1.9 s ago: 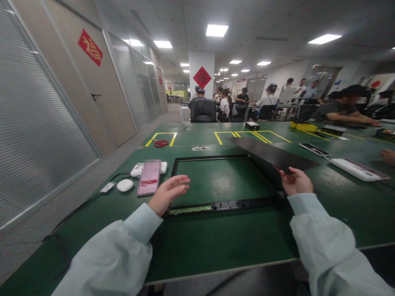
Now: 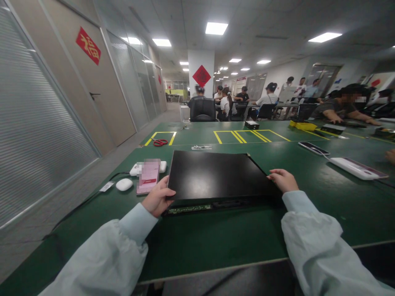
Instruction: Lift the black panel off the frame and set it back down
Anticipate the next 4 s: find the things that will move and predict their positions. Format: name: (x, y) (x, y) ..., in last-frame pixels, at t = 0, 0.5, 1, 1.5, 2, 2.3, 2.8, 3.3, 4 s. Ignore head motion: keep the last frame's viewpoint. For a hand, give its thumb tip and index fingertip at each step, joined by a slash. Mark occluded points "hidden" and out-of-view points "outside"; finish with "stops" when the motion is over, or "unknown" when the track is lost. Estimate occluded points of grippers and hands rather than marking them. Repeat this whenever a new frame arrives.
left hand: (177, 194)/(179, 172) (178, 195)/(180, 175) (178, 192)/(181, 175) (179, 190)/(178, 175) (180, 190)/(178, 178) (183, 195)/(178, 185) (181, 191)/(177, 182) (183, 202)/(183, 186) (177, 205)/(180, 195)
right hand: (269, 177)/(270, 173) (264, 180)/(261, 178) stops

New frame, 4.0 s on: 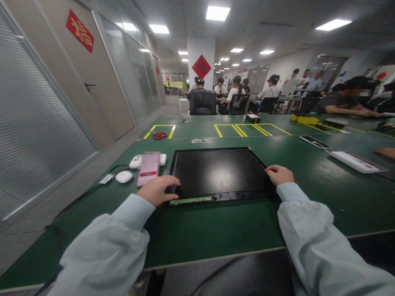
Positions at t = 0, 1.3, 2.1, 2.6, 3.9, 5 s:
left hand: (178, 197)/(181, 188) (168, 187)/(177, 177) (173, 183)/(171, 171) (172, 180)/(170, 170) (170, 181)/(177, 170) (181, 179)/(181, 166)

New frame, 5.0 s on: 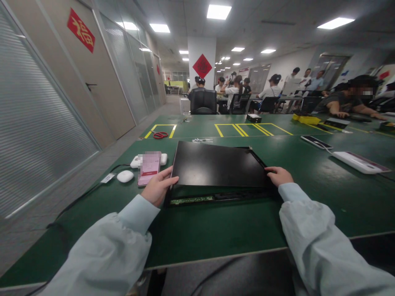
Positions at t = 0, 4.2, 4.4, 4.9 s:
black flat panel: (218, 164) (273, 152) (259, 143) (223, 158)
left hand: (181, 178)/(181, 166) (179, 178)/(179, 174) (173, 171)/(177, 170) (154, 163)/(163, 156)
right hand: (269, 174)/(264, 170) (285, 164)/(291, 158) (286, 163)/(290, 153) (282, 166)/(278, 155)

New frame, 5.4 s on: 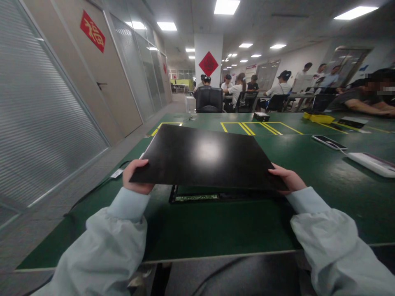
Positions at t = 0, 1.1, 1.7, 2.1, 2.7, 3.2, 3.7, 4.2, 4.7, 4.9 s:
black flat panel: (207, 156) (222, 164) (219, 165) (219, 164) (221, 167) stops
left hand: (150, 159)/(153, 157) (174, 173)/(178, 158) (173, 170)/(176, 162) (171, 170)/(174, 160) (178, 173)/(179, 162) (181, 173)/(181, 165) (180, 169)/(183, 161) (179, 171)/(181, 163) stops
right hand: (267, 172)/(261, 161) (280, 169)/(276, 161) (286, 167)/(280, 160) (283, 166)/(278, 160) (282, 167)/(277, 163) (279, 168)/(275, 166) (276, 170)/(273, 169) stops

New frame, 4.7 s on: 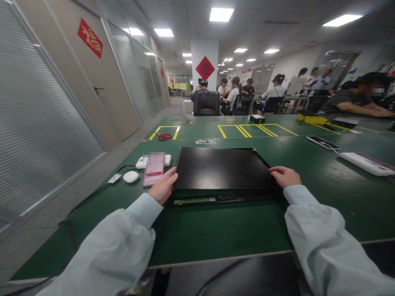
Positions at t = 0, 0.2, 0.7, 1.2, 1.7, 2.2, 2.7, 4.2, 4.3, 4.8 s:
left hand: (182, 175)/(182, 167) (182, 175)/(182, 168) (183, 174)/(183, 165) (183, 175)/(183, 166) (181, 173)/(181, 167) (183, 182)/(183, 178) (180, 182)/(179, 178) (181, 188)/(181, 177) stops

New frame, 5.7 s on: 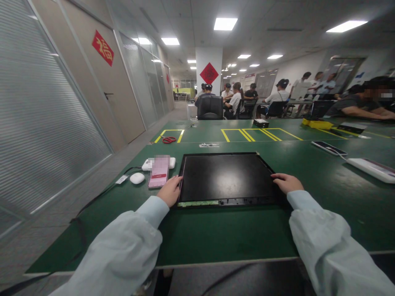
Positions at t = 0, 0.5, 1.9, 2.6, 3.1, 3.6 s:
left hand: (176, 186)/(183, 178) (166, 164)/(157, 149) (175, 185)/(175, 189) (176, 192)/(178, 188) (181, 186)/(174, 180) (182, 185)/(180, 179)

